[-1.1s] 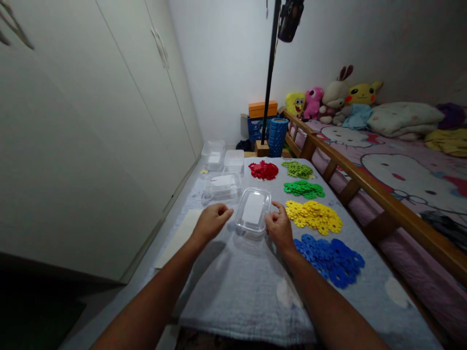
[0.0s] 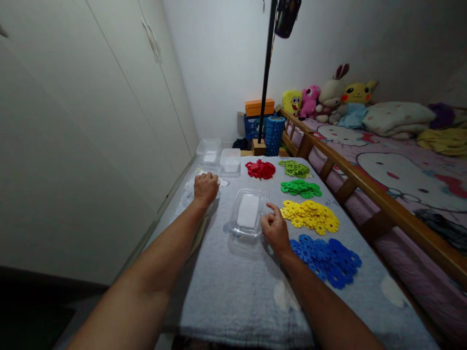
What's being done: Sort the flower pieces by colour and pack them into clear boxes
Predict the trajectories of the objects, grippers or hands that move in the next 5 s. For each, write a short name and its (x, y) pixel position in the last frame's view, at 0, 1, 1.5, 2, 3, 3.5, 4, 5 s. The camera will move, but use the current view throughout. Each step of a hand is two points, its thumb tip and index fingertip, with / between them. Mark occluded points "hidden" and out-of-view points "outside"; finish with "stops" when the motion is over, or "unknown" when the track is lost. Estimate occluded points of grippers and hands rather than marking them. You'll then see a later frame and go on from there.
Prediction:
clear plastic box base: (247, 223) (253, 230) (253, 228) (253, 230) stops
clear lid with white label: (248, 210) (253, 217) (253, 216) (254, 216) (253, 217) (254, 217) (253, 217) (232, 209)
left hand: (219, 184)/(218, 182) (243, 224)/(236, 212) (243, 226)/(237, 214) (243, 224)/(238, 213) (242, 223)/(239, 213) (242, 223)/(239, 212) (241, 222)/(239, 212) (222, 211)/(221, 210)
right hand: (262, 218)/(265, 205) (265, 201)/(265, 198) (266, 200)/(266, 199) (269, 199)/(267, 195) (274, 217)/(267, 204) (270, 220)/(265, 202) (268, 219)/(263, 206) (270, 224)/(262, 210)

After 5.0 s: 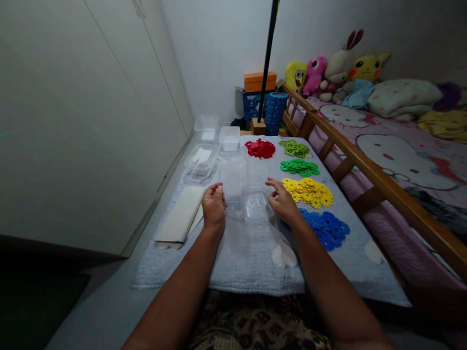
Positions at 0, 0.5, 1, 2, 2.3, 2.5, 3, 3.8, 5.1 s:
clear lid with white label: (233, 185) (228, 185) stops
pile of blue flower pieces: (320, 228) (320, 228) (320, 228) (320, 228) (311, 227) (307, 225) (296, 225) (277, 222) (278, 225)
right hand: (269, 199)/(262, 186) (277, 198)/(272, 186) (276, 196)/(272, 186) (296, 195)/(294, 192) (319, 215)/(323, 211) (312, 217)/(316, 211) (294, 218)/(299, 211) (276, 213)/(277, 204) (280, 209)/(281, 212)

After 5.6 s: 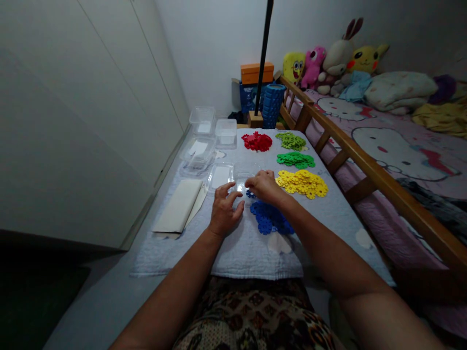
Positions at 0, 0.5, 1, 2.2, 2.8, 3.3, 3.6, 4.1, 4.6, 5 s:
blue flower piece: hidden (268, 195) (267, 195) (243, 192) (243, 192) (243, 192) (243, 192) (243, 192) hidden hidden
blue flower piece: hidden hidden hidden hidden hidden (291, 208) (292, 207) (259, 187) (249, 190) (250, 190)
right hand: (250, 188)/(246, 188) (267, 178)/(261, 179) (269, 195)/(269, 193) (277, 185)/(272, 184) (285, 198)/(281, 198) (293, 214)/(292, 208) (295, 212)/(296, 208) (263, 184)/(259, 185) (252, 183)/(247, 186) (285, 188)/(279, 187)

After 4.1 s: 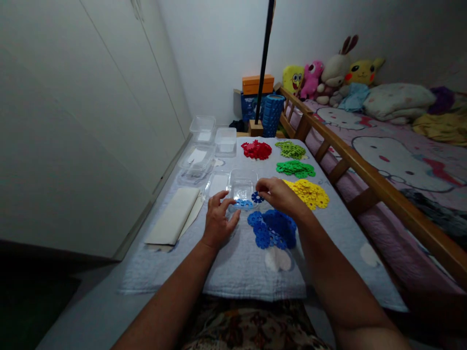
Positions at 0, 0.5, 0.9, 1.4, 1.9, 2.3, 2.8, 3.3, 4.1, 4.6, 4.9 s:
blue flower piece: (257, 197) (247, 199) (248, 200) hidden hidden hidden hidden hidden hidden hidden hidden
blue flower piece: hidden hidden hidden (292, 211) (282, 198) (239, 202) hidden hidden hidden hidden hidden
blue flower piece: hidden hidden hidden hidden hidden hidden hidden (267, 214) (238, 195) hidden hidden
right hand: (261, 194)/(257, 194) (250, 193)/(245, 195) (284, 198)/(278, 197) (294, 216)/(290, 212) (285, 196)/(283, 197) (242, 198)/(238, 199) (264, 192)/(261, 194) (266, 217)/(265, 215) (242, 190)/(239, 190) (258, 183)/(257, 183) (272, 217)/(271, 214)

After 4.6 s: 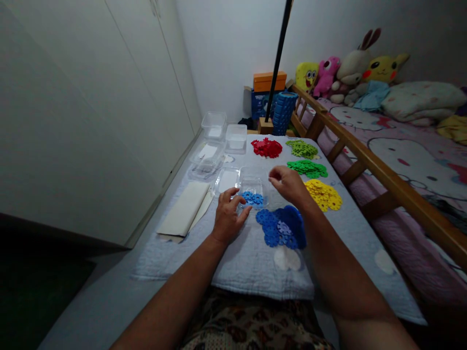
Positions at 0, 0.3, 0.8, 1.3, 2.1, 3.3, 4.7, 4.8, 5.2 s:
blue flower piece: hidden hidden (282, 219) (270, 190) hidden hidden hidden hidden hidden
right hand: (269, 181)/(267, 181) (281, 216)/(281, 213) (282, 223)/(282, 218) (269, 187)/(270, 188) (271, 185)/(268, 185) (280, 207)/(283, 207) (261, 215)/(266, 206) (258, 216)/(265, 206) (266, 211)/(265, 207)

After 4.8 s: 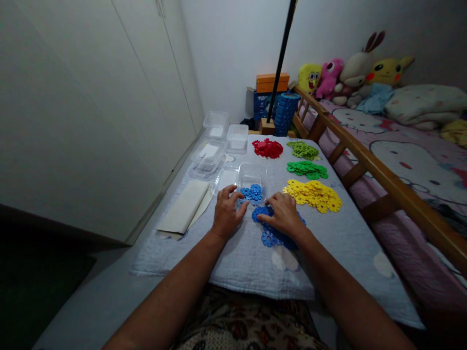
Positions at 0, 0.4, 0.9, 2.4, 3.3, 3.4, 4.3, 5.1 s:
blue flower piece: hidden (266, 208) (269, 194) hidden hidden hidden hidden hidden
blue flower piece: hidden hidden hidden (268, 208) (255, 183) hidden hidden hidden
right hand: (257, 215)/(264, 206) (265, 210)/(264, 207) (272, 193)/(269, 194) (272, 207)/(274, 208) (260, 178)/(256, 179) (263, 177)/(261, 176) (262, 228)/(260, 214) (269, 206)/(265, 205)

